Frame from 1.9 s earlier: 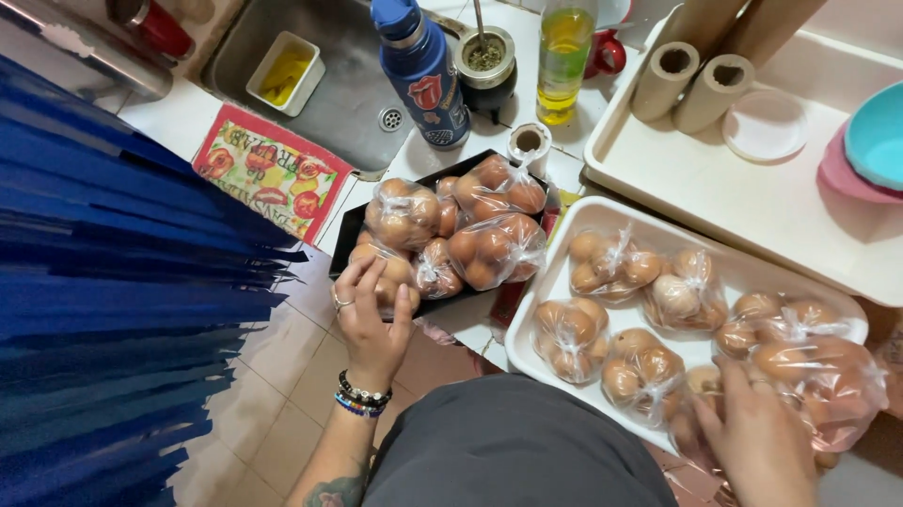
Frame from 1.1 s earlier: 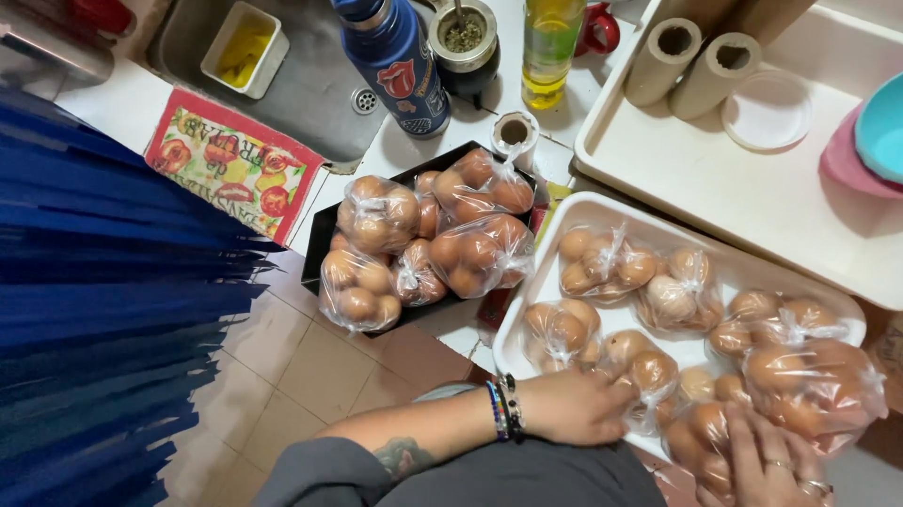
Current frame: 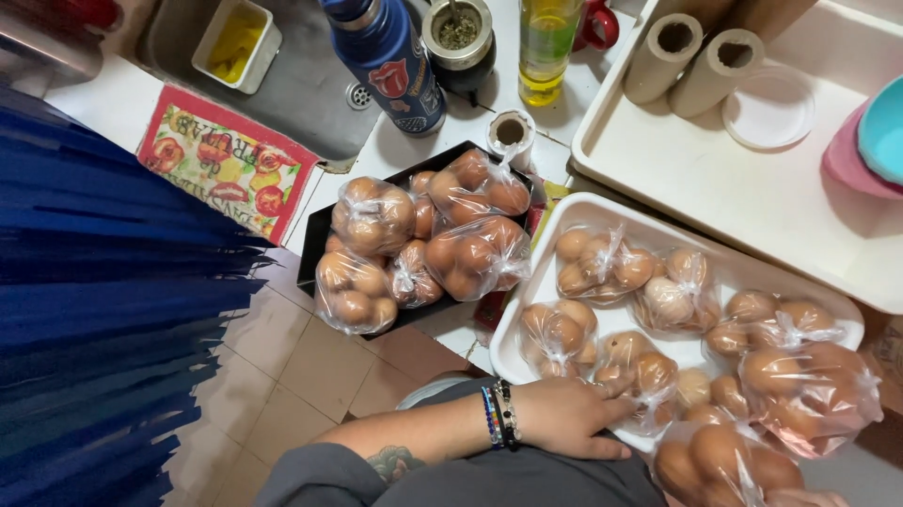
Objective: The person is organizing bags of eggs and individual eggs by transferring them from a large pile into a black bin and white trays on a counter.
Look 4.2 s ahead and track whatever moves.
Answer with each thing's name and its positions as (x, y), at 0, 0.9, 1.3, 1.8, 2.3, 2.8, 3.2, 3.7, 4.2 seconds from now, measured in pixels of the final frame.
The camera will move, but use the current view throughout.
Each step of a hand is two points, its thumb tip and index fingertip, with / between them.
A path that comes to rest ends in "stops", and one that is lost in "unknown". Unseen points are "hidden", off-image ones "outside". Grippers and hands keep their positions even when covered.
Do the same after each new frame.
knotted clear bag of dark brown eggs: (722, 466) (396, 245) (414, 227) (420, 225) (412, 219) stops
clear bag of large brown eggs: (808, 393) (808, 393) (808, 393) (808, 393) (803, 400) (817, 405) (785, 425) (584, 418) (411, 310)
left hand: (628, 461)/(642, 406) (387, 270)/(384, 216) (420, 232)/(385, 201) (437, 259)/(385, 198) (385, 254)/(338, 211) (412, 263)/(403, 236) (506, 321)/(507, 299) (537, 444)/(593, 399) (421, 363)/(406, 288)
right hand: (739, 500)/(745, 494) (632, 411)/(626, 402) (670, 428)/(662, 420) (696, 438)/(689, 432) (762, 417)/outside (789, 424)/(875, 394) (843, 475)/(839, 400) (587, 483)/(582, 404) (575, 432)/(564, 379)

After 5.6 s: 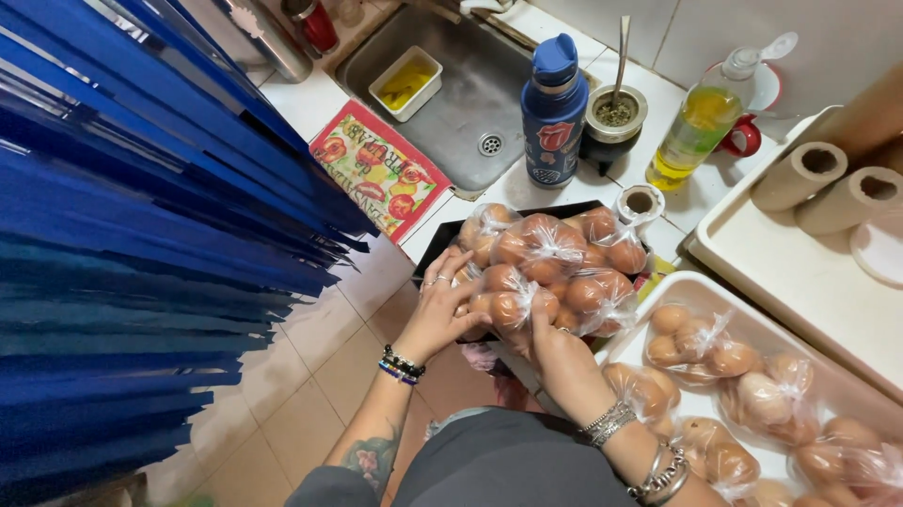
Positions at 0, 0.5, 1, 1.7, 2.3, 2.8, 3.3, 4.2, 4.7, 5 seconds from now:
clear bag of light brown eggs: (698, 344) (698, 344) (698, 344) (698, 344) (698, 344) (695, 344) (697, 359) (451, 251) (454, 248) (445, 248)
left hand: (496, 322)/(484, 286) (495, 324)/(484, 289) (482, 323)/(483, 275) (488, 311)/(491, 270) (515, 330)/(498, 264) (502, 349)/(488, 288) (500, 354)/(504, 344) (432, 260)/(435, 219) (437, 242)/(448, 217) (434, 228)/(436, 205)
right hand: (524, 356)/(542, 297) (524, 353)/(552, 292) (527, 342)/(543, 315) (529, 345)/(542, 317) (536, 356)/(546, 323) (709, 372)/(723, 328) (729, 379)/(726, 366) (636, 410)/(624, 399) (653, 414)/(633, 409) (651, 424)/(635, 414)

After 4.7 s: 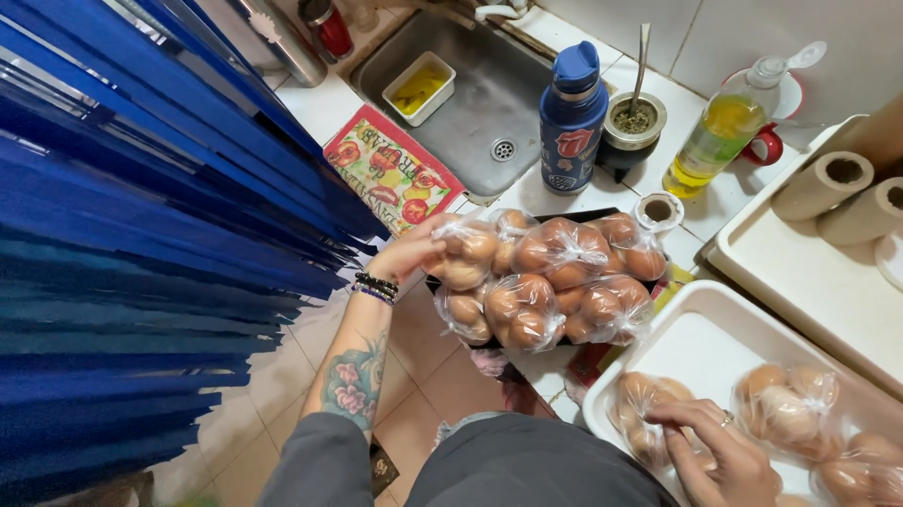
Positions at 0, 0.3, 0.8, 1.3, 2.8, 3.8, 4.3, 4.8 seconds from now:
left hand: (451, 245)/(462, 220) (448, 231)/(450, 209) (443, 220)/(453, 223) (454, 225)/(457, 233) (471, 245)/(486, 229) (479, 232)/(472, 228) (479, 228)/(455, 221) (466, 209)/(469, 217)
right hand: (671, 424)/(651, 418) (668, 433)/(651, 423) (663, 434)/(649, 422) (658, 439)/(644, 425) (645, 446)/(631, 424) (638, 453)/(631, 430) stops

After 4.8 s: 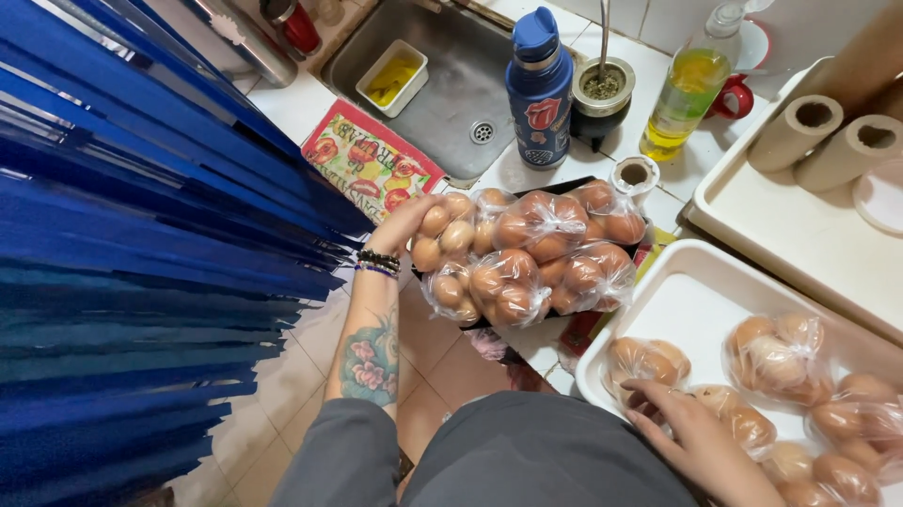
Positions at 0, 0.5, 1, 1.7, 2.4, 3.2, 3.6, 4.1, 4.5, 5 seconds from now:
clear bag of light brown eggs: (443, 232) (445, 207) (441, 232) (443, 228) (436, 230) (438, 223) (443, 226) (442, 230) (438, 196) (438, 196)
left hand: (441, 191)/(447, 200) (467, 210)/(455, 195) (461, 227)/(460, 240) (449, 239)/(437, 204) (426, 205)/(440, 202) (426, 186)/(450, 185) (449, 190)/(436, 207) (442, 188)/(446, 201) (410, 204)/(425, 195) (397, 237)/(411, 216)
right hand: (630, 416)/(621, 390) (633, 416)/(626, 385) (627, 414)/(617, 384) (631, 416)/(623, 387) (627, 413)/(621, 390) (627, 416)/(621, 391) (627, 416)/(621, 388) (627, 415)/(623, 391) (646, 388)/(637, 366) (622, 375)/(616, 342)

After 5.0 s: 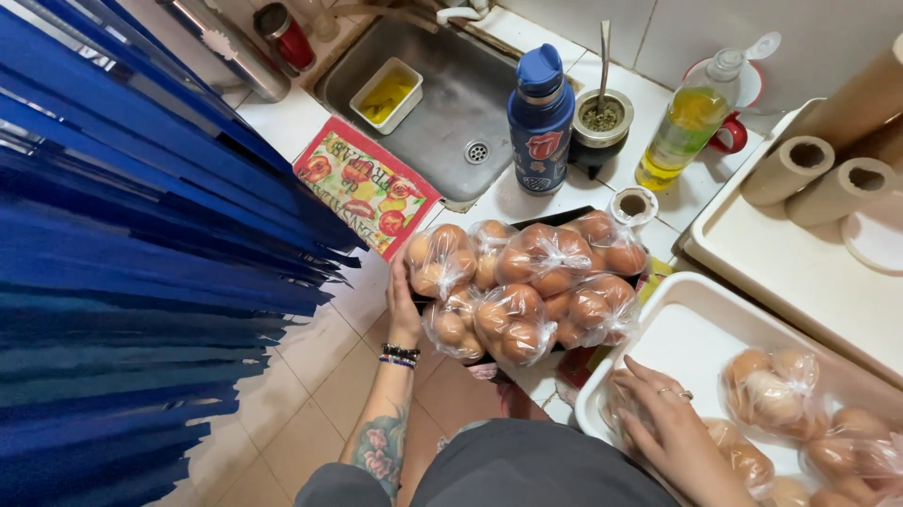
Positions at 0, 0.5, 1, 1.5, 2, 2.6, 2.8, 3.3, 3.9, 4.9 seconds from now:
clear bag of pale tan eggs: (638, 413) (638, 413) (638, 413) (638, 413) (640, 413) (641, 409) (657, 426) (666, 423) (507, 262) (482, 253)
left hand: (394, 267)/(407, 245) (400, 243)/(419, 221) (402, 219)/(426, 201) (437, 207)/(447, 200) (415, 203)/(438, 193) (408, 210)/(435, 199) (408, 216)/(436, 205) (408, 216)/(430, 202) (448, 224)/(432, 192) (427, 225)/(438, 203)
right hand: (623, 412)/(616, 377) (605, 399)/(601, 376) (678, 416)/(670, 395) (680, 436)/(672, 419) (654, 441)/(670, 418) (663, 435)/(674, 439) (685, 437)/(692, 438) (727, 426)/(727, 431) (539, 246)/(545, 252) (556, 272)/(548, 267)

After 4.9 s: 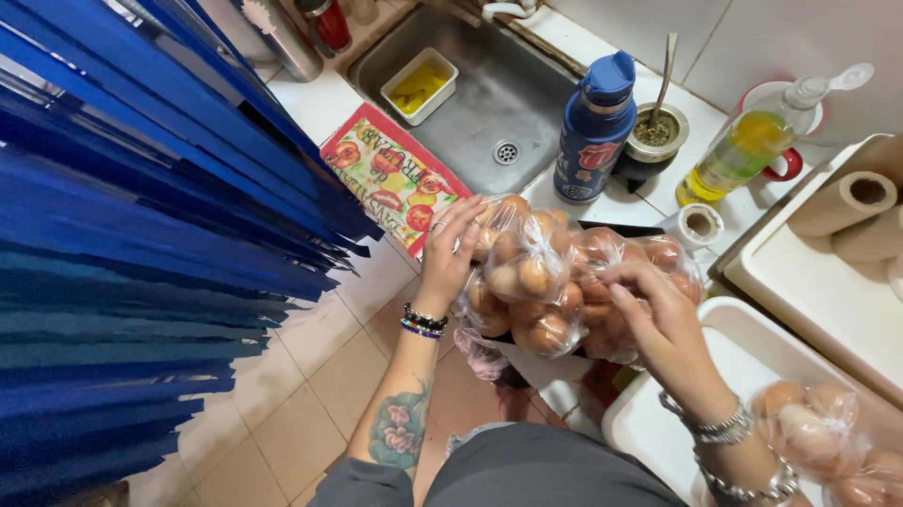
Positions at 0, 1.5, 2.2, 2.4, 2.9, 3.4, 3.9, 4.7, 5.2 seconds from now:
clear bag of speckled tan eggs: hidden (765, 498) (783, 496) (782, 496) (785, 500) (781, 501) (778, 501) stops
left hand: (476, 226)/(486, 204) (548, 385)/(553, 359) (742, 496)/(746, 482) (744, 496)/(742, 480) outside (732, 503)/(742, 497) (748, 501)/(741, 493) (711, 473)/(738, 475) (728, 478)/(731, 469)
right hand: (617, 289)/(604, 282) outside (747, 506)/(756, 492) (744, 506)/(757, 504) outside outside outside outside/(744, 496) outside/(757, 499)

